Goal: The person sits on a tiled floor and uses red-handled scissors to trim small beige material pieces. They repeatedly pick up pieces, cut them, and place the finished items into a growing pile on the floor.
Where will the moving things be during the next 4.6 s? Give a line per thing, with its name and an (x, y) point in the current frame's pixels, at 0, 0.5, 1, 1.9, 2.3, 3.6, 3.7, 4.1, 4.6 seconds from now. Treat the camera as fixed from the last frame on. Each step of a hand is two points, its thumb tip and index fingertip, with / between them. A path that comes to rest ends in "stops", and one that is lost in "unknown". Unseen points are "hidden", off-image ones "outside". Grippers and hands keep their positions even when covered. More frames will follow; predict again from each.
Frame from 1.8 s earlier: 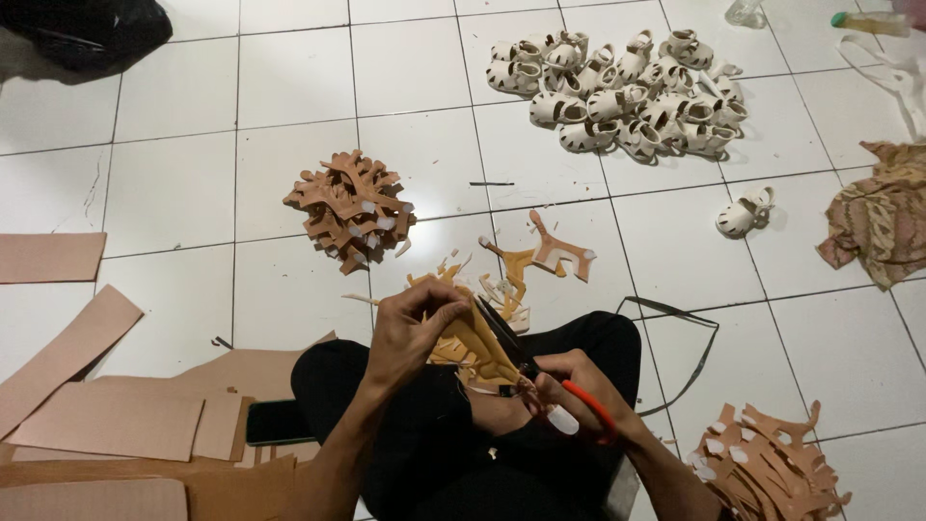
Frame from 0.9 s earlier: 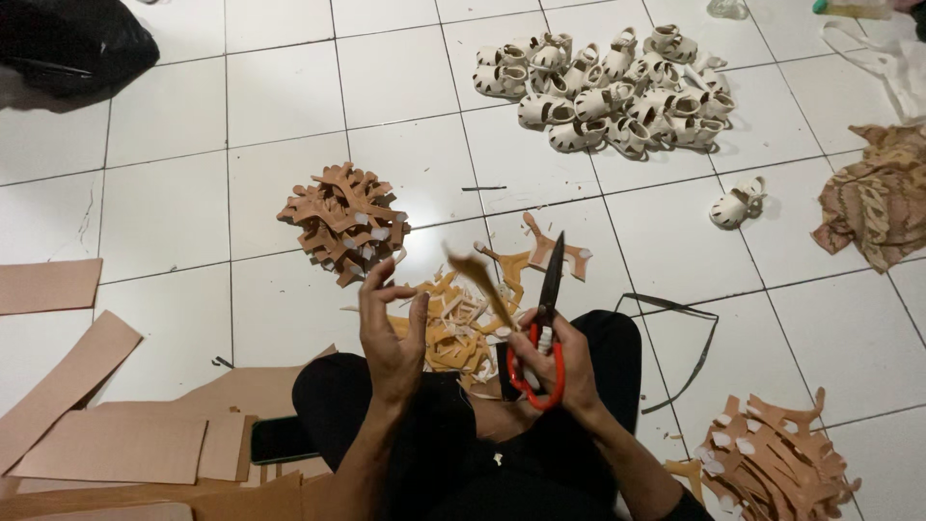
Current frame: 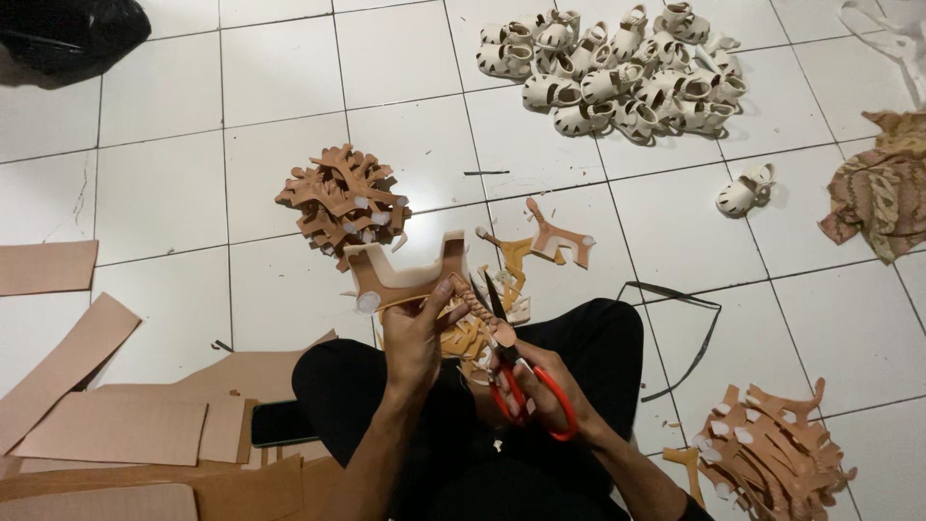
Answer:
red-handled scissors: (515, 355) (521, 361) (524, 357) (523, 343) (519, 352) (518, 383) (518, 383) (523, 389) (530, 381)
beige sandal upper piece: (415, 284) (416, 288) (421, 288) (452, 297) (423, 282) (466, 300) (467, 300) (467, 297) (478, 298)
left hand: (444, 286)/(448, 276) (447, 290)/(450, 278) (454, 294)/(456, 285) (455, 301)/(467, 301) (457, 296)/(464, 289) (464, 343)/(457, 298) (465, 344)/(456, 304) (449, 319)/(452, 289) (476, 327)/(460, 282)
right hand: (518, 364)/(494, 373) (518, 366)/(510, 381) (516, 364)/(516, 386) (519, 346)/(509, 359) (517, 361)/(505, 369) (508, 397)/(520, 409) (507, 395)/(526, 412) (508, 392)/(518, 409) (513, 371)/(501, 387)

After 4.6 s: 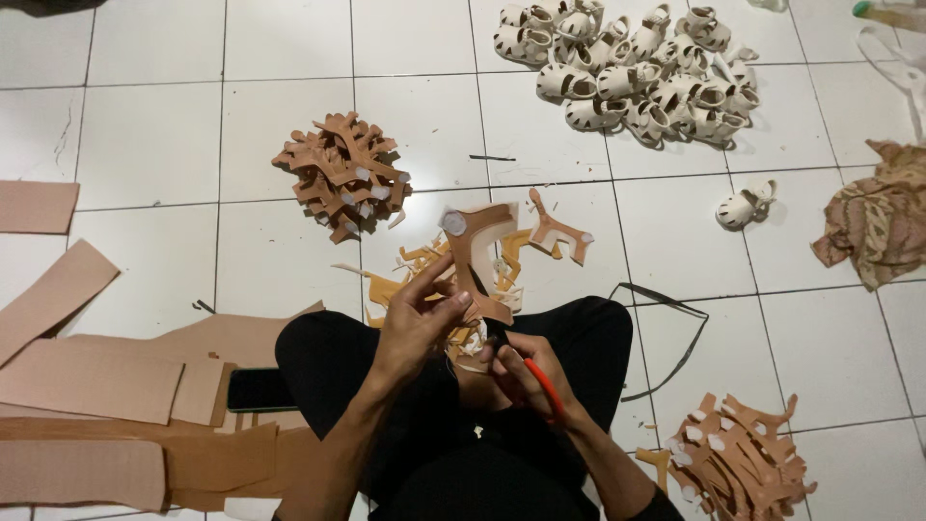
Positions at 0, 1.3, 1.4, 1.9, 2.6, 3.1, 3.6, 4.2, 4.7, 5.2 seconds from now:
red-handled scissors: (518, 359) (518, 373) (520, 372) (524, 382) (515, 367) (510, 351) (513, 349) (506, 370) (505, 376) (510, 382)
beige sandal upper piece: (472, 268) (478, 305) (479, 305) (484, 308) (497, 309) (474, 299) (450, 311) (437, 309) (443, 321) (456, 334)
left hand: (468, 297)/(455, 249) (450, 283)/(447, 266) (452, 283)/(446, 264) (450, 283)/(447, 271) (476, 309)/(471, 304) (438, 277)/(446, 278) (454, 292)/(451, 292) (452, 316)/(440, 280) (442, 309)/(440, 302) (456, 317)/(451, 314)
right hand: (502, 347)/(486, 363) (502, 362)/(489, 381) (502, 361)/(503, 391) (506, 364)/(492, 382) (513, 348)/(485, 371) (511, 354)/(487, 361) (509, 360)/(498, 370) (506, 384)/(497, 384) (504, 387)/(499, 396) (498, 376)/(493, 397)

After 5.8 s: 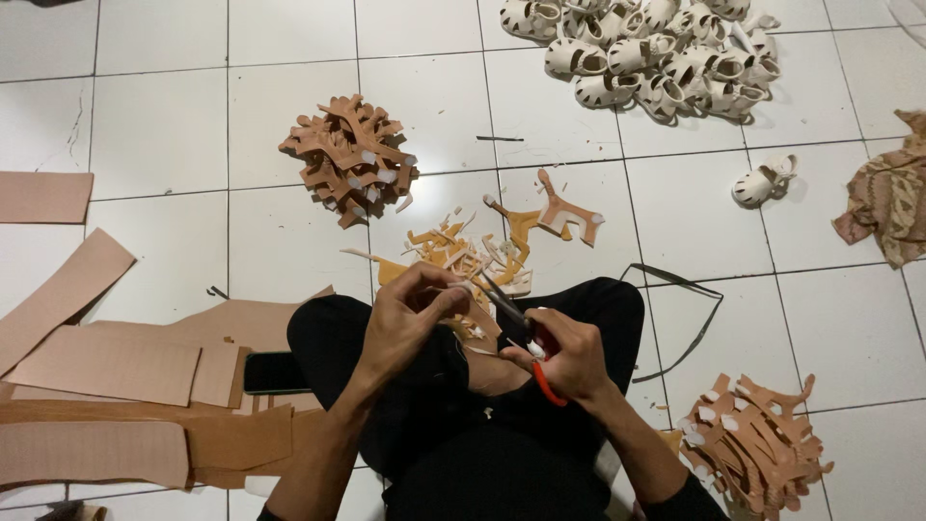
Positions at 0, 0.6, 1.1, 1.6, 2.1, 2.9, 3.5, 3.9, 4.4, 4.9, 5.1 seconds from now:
red-handled scissors: (527, 337) (526, 331) (521, 337) (499, 308) (477, 314) (488, 316) (558, 313) (588, 300) (540, 343) (577, 314) (588, 307)
beige sandal upper piece: (466, 307) (471, 309) (333, 160) (316, 175) (302, 155) (321, 172) (304, 184) stops
beige sandal upper piece: (567, 210) (567, 210) (567, 210) (567, 210) (567, 210) (567, 210) (557, 225) (561, 232) (495, 299) (500, 303) (504, 296)
left hand: (461, 297)/(461, 286) (470, 289)/(473, 271) (350, 198)/(363, 185) (328, 171)/(313, 180) (313, 163)/(305, 169) (381, 189)/(363, 157) (563, 229)/(573, 208) (572, 218)/(569, 212) (502, 283)/(501, 273) (470, 300)/(471, 278) (464, 303)/(465, 275)
right hand: (500, 355)/(524, 318) (503, 342)/(514, 335) (510, 337)/(513, 355) (486, 312)/(490, 322) (464, 316)/(467, 322) (475, 317)/(475, 329) (551, 304)/(538, 318) (583, 292)/(568, 307) (570, 340)/(515, 352) (535, 314)/(548, 304) (544, 309)/(557, 292)

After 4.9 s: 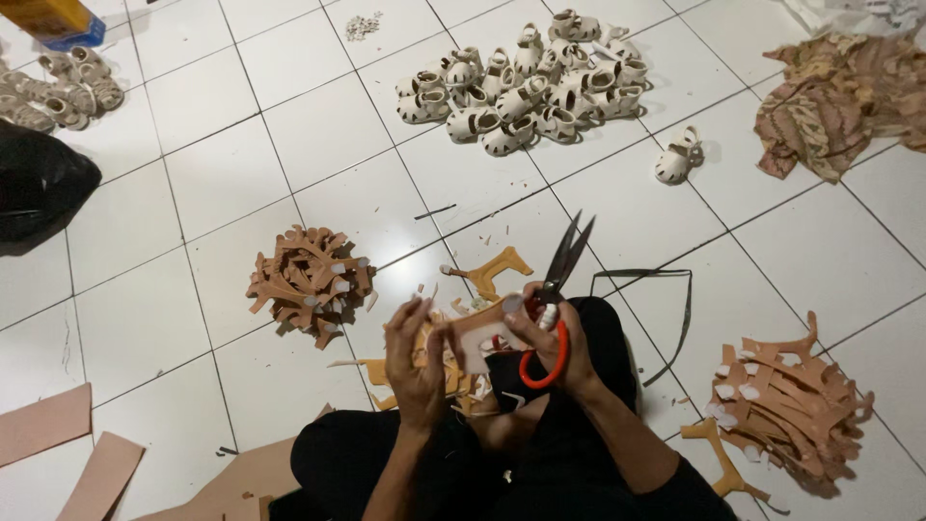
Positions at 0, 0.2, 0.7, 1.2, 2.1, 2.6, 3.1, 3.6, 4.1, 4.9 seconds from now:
red-handled scissors: (550, 301) (557, 290) (529, 320) (506, 352) (506, 341) (512, 325) (496, 399) (546, 327) (505, 336) (513, 367)
beige sandal upper piece: (482, 323) (482, 315) (435, 303) (431, 320) (453, 314) (454, 317) (417, 309) (454, 332) (473, 331) (448, 363)
left hand: (444, 328)/(437, 306) (436, 332)/(433, 308) (417, 323)/(413, 309) (417, 337)/(412, 323) (460, 349)/(458, 339) (452, 350)/(466, 357) (423, 335)/(438, 339) (445, 357)/(458, 368) (478, 341)/(461, 319) (436, 331)/(441, 328)
right hand: (510, 317)/(521, 303) (517, 308)/(524, 288) (506, 340)/(529, 310) (490, 383)/(509, 340) (472, 355)/(480, 336) (482, 344)/(487, 332) (510, 379)/(486, 420) (518, 349)/(515, 338) (480, 339)/(500, 304) (495, 384)/(494, 382)

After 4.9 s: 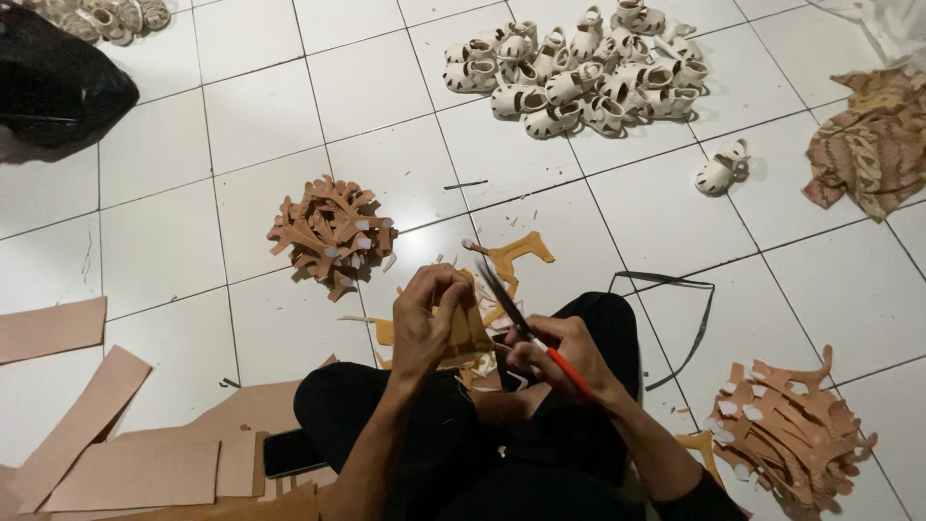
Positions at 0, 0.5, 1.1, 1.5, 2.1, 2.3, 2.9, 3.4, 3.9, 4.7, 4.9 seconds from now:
red-handled scissors: (532, 336) (559, 314) (533, 348) (536, 305) (562, 292) (547, 311) (515, 360) (519, 362) (515, 336) (511, 355) (507, 375)
beige sandal upper piece: (466, 321) (457, 323) (464, 335) (489, 328) (469, 302) (430, 297) (412, 300) (444, 313) (423, 302) (419, 265) (434, 291)
left hand: (462, 287)/(466, 285) (451, 284)/(454, 283) (461, 297)/(465, 293) (432, 278)/(440, 277) (488, 313)/(482, 296) (453, 295)/(437, 272) (443, 300)/(430, 279) (462, 309)/(474, 318) (445, 309)/(450, 313) (425, 299)/(416, 281) (435, 322)/(422, 288)
right hand: (512, 348)/(510, 347) (560, 318)/(537, 329) (539, 333)/(521, 371) (502, 321)/(510, 310) (534, 294)/(534, 282) (525, 319)/(528, 308) (510, 361)/(506, 388) (506, 346)/(503, 372) (515, 342)/(505, 358) (509, 366)/(507, 379) (500, 385)/(503, 396)

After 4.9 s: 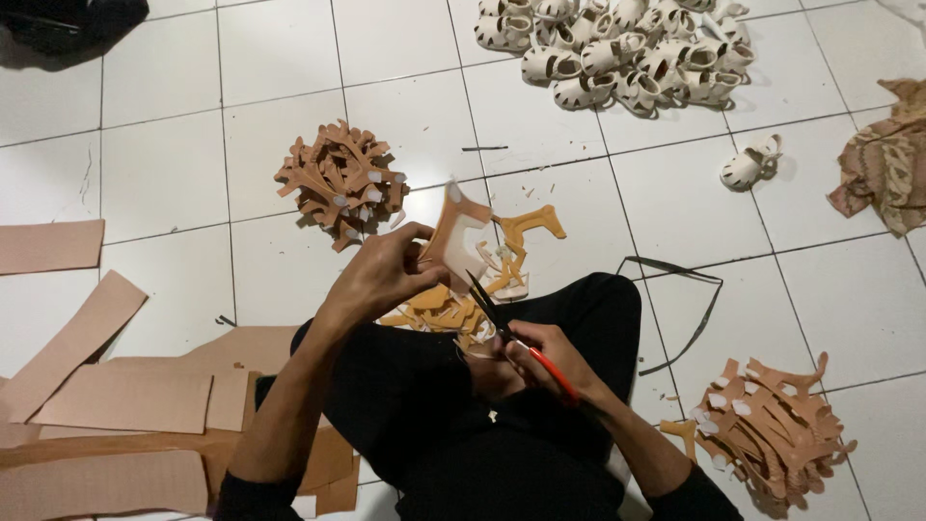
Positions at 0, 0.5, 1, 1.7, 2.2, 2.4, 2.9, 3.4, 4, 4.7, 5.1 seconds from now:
red-handled scissors: (511, 337) (510, 339) (517, 341) (518, 350) (523, 351) (523, 350) (525, 351) (533, 361) (528, 352) (518, 331) (523, 325)
beige sandal upper piece: (446, 243) (462, 244) (461, 244) (455, 246) (475, 263) (475, 271) (481, 281) (491, 294) (505, 296) (452, 293) (449, 283)
left hand: (445, 275)/(433, 240) (453, 289)/(452, 255) (441, 270)/(446, 236) (448, 276)/(439, 238) (473, 295)/(455, 251) (473, 288)/(454, 245) (463, 275)/(465, 262) (454, 264)/(452, 247) (482, 294)/(481, 287) (448, 276)/(446, 276) (452, 274)/(444, 272)
right hand: (504, 345)/(503, 357) (508, 351)/(523, 370) (509, 344)/(503, 360) (510, 350)/(512, 370) (507, 336)/(498, 355) (505, 339)/(502, 361) (510, 337)/(504, 361) (516, 348)/(516, 375) (521, 334)/(508, 356) (511, 341)/(506, 348) (524, 332)/(518, 352)

